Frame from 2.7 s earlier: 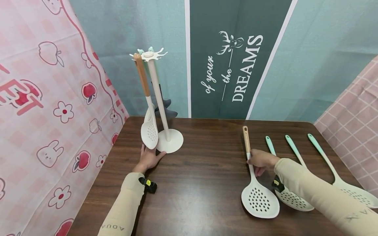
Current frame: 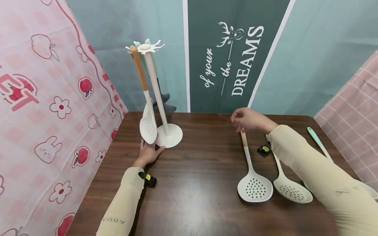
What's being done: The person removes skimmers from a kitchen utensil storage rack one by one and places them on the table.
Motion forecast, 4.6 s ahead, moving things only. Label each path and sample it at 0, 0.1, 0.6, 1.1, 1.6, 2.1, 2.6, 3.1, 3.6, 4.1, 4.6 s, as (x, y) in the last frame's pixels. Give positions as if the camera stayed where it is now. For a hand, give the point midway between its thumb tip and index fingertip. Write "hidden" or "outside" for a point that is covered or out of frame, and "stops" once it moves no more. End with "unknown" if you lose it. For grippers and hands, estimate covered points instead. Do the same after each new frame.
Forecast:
dark gray skimmer with mint handle: (160, 90) (160, 90) (160, 90) (160, 90) (160, 90) (160, 90) (163, 89) (167, 85) (172, 83) (175, 81) (175, 79)
right hand: (237, 122) (230, 115) (204, 89) (188, 77) (170, 74) (161, 75) (161, 75) (165, 73) (168, 71) (169, 69) (169, 65)

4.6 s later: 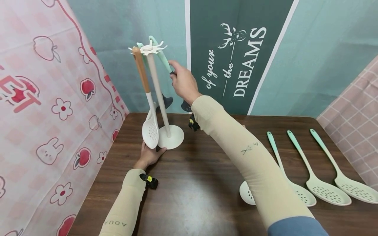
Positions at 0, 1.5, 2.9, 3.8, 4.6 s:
dark gray skimmer with mint handle: (177, 80) (199, 88) (213, 141) (218, 160) (218, 163)
right hand: (171, 66) (199, 69) (211, 123) (217, 143) (217, 147)

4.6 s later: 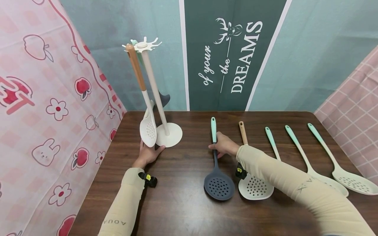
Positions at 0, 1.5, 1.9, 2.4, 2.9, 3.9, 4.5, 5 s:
right hand: (215, 144) (216, 144) (218, 143) (217, 144) (211, 135) (175, 132) stops

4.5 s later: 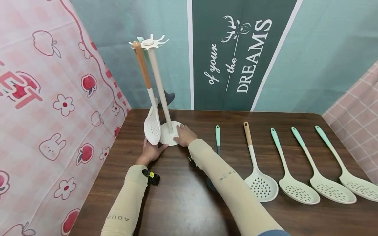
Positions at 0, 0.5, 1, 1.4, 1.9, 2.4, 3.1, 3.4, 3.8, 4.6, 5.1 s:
left hand: (165, 138) (165, 138) (153, 139) (136, 124) (143, 92) (153, 85) (157, 97) (158, 96) (158, 95) (155, 94) (153, 97)

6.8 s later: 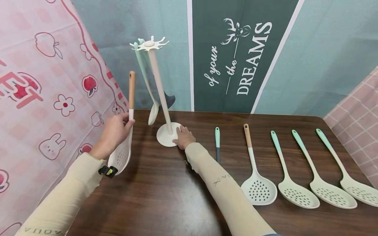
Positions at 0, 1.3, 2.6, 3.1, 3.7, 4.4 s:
white skimmer with wooden handle: (131, 123) (117, 163) stops
left hand: (135, 119) (120, 159) (122, 157) (121, 159) (123, 158) (124, 143)

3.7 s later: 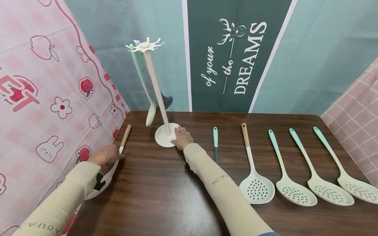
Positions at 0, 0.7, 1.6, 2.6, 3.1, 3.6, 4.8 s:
left hand: (121, 160) (122, 144) (132, 105) (143, 83) (148, 83) stops

